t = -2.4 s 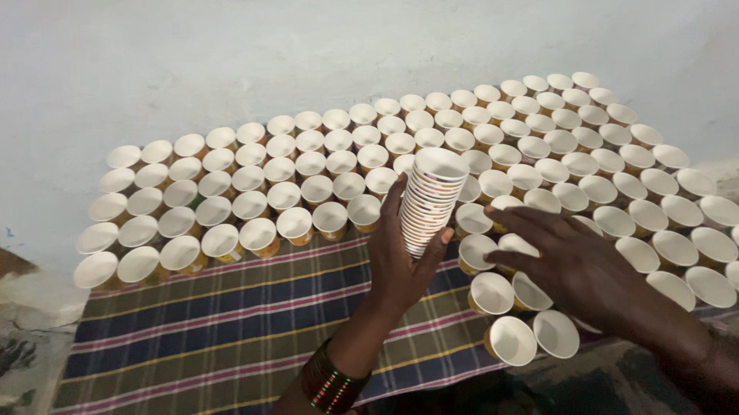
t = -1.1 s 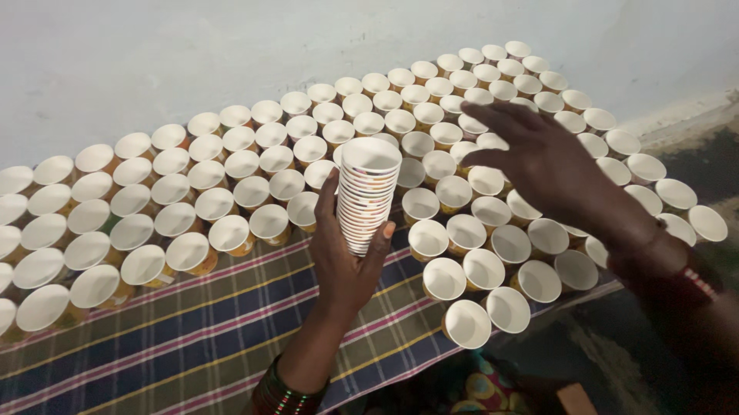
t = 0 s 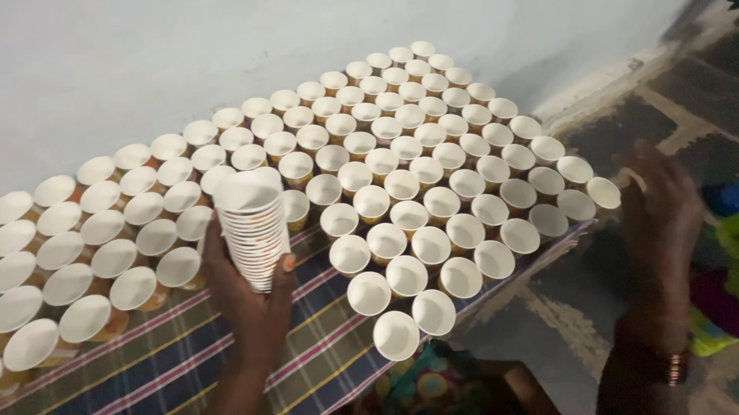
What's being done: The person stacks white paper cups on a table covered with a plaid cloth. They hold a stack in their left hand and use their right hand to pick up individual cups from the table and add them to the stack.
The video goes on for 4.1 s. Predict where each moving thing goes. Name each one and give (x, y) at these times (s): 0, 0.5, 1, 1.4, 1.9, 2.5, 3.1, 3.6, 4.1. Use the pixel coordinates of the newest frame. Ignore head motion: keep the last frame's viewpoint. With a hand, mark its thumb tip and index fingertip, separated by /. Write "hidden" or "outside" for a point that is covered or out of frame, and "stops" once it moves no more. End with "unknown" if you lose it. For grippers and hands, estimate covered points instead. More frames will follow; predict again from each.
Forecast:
stack of paper cups: (254, 228) (256, 231) (289, 232) (285, 237) stops
left hand: (292, 256)/(214, 219) (290, 258)/(216, 220) (310, 262)/(255, 217) (307, 267)/(252, 223) (303, 259)/(241, 218) (304, 256)/(240, 217) (304, 260)/(242, 223) stops
right hand: (627, 184)/(629, 165) (578, 193)/(579, 177) (431, 245)/(419, 222) (411, 283)/(394, 260) outside (468, 344)/(470, 332) (457, 341)/(452, 329) (469, 331)/(471, 322) (524, 288)/(526, 276)

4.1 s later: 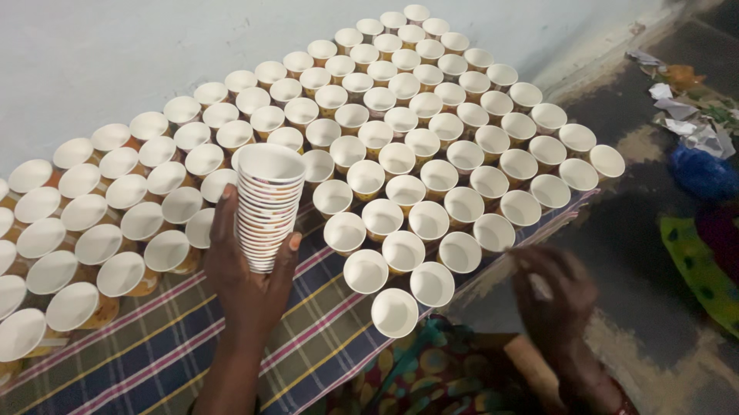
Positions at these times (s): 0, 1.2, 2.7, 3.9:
right hand: (515, 263)/(517, 250) (589, 205)/(593, 192) (599, 200)/(601, 190) (566, 214)/(571, 205)

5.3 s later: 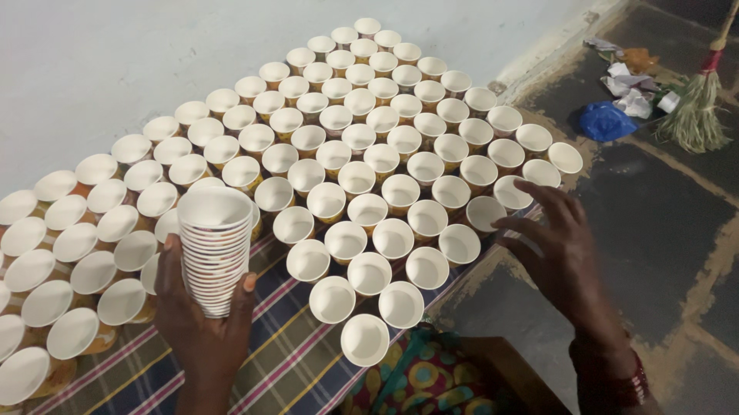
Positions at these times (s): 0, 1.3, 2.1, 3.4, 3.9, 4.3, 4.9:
right hand: (499, 244)/(501, 229) (473, 269)/(474, 257) (451, 284)/(445, 278) (435, 326)/(420, 313) (434, 314)/(418, 308) (409, 352)/(402, 339) (400, 350)/(380, 343)

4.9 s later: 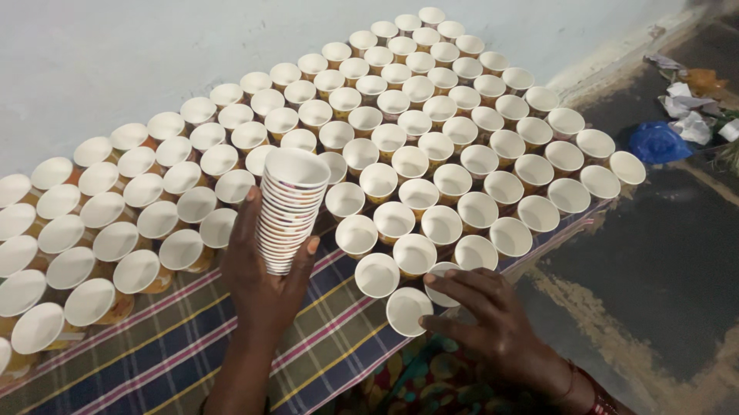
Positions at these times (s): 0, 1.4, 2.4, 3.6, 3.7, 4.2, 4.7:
stack of paper cups: (290, 210) (297, 206) (292, 213) (203, 183) (207, 182) (211, 181) (213, 181)
patterned paper cup: hidden hidden (290, 164) (284, 212) (286, 211) (294, 212) (295, 211)
left hand: (315, 239)/(253, 199) (316, 235)/(265, 190) (318, 235)/(264, 192) (240, 206)/(152, 171) (243, 206)/(156, 170) (249, 207)/(160, 171) (249, 205)/(162, 169)
right hand: (441, 332)/(425, 322) (414, 234)/(407, 225) (336, 171)/(325, 151) (324, 212)/(311, 207) (321, 212)/(309, 206) (331, 208)/(315, 204) (332, 206)/(317, 204)

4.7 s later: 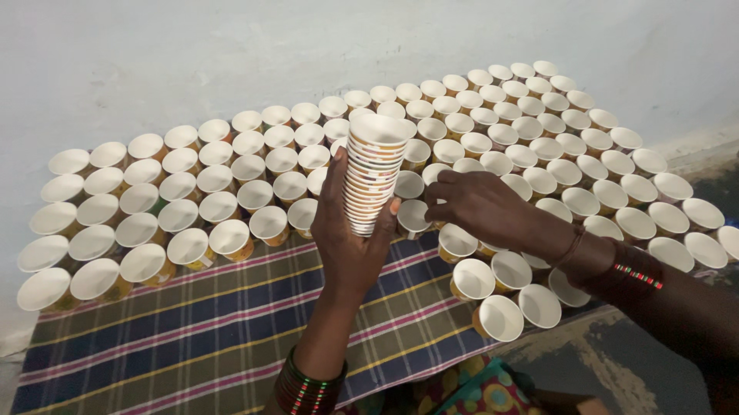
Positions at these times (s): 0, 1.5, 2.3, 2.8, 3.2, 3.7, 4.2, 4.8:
stack of paper cups: (374, 175) (403, 193) (321, 164) (322, 161) (323, 162) (344, 168) (398, 193) (394, 199)
yellow printed paper cup: hidden (417, 156) (414, 160) (377, 233) (378, 232) (367, 244) stops
orange and white paper cup: hidden hidden hidden hidden hidden hidden (413, 158) (424, 148)
left hand: (396, 203)/(339, 157) (418, 216)/(381, 169) (351, 183)/(284, 147) (351, 179)/(282, 143) (352, 181)/(285, 143) (370, 190)/(307, 148) (411, 214)/(378, 167) (409, 214)/(378, 167)
right hand: (446, 222)/(432, 217) (454, 178)/(443, 163) (448, 172)/(444, 162) (405, 248)/(396, 239) (412, 244)/(396, 237) (426, 191)/(420, 179) (452, 177)/(440, 159) (463, 164)/(462, 151)

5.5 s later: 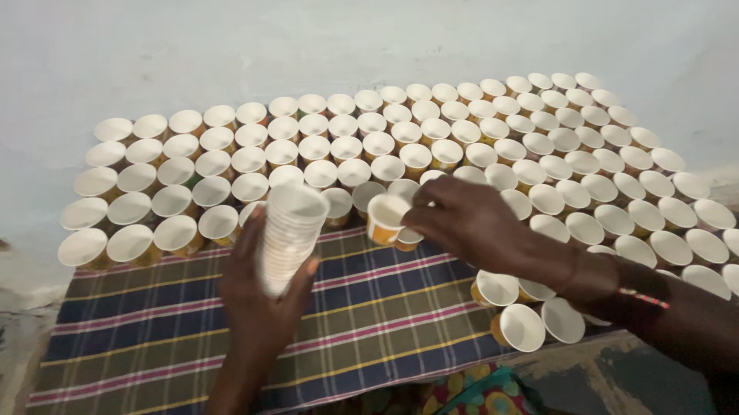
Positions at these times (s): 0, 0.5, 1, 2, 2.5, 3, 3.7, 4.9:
stack of paper cups: (290, 237) (286, 294) (270, 292) (295, 286) (308, 295) (303, 298) (261, 297) (261, 298)
orange and white paper cup: (388, 219) (374, 234) (378, 230) (362, 230) stops
yellow printed paper cup: hidden hidden hidden hidden (304, 266) (310, 238) (328, 239) (327, 238)
left hand: (314, 260)/(256, 214) (308, 314)/(253, 276) (295, 308)/(235, 276) (318, 303)/(266, 265) (330, 312)/(287, 271) (324, 311)/(276, 276) (292, 308)/(221, 286) (291, 309)/(220, 287)
right hand: (417, 231)/(411, 222) (402, 247)/(391, 238) (411, 239)/(394, 233) (371, 256)/(363, 243) (341, 279)/(329, 275) (350, 243)/(342, 238) (364, 252)/(348, 244) (358, 248)/(349, 241)

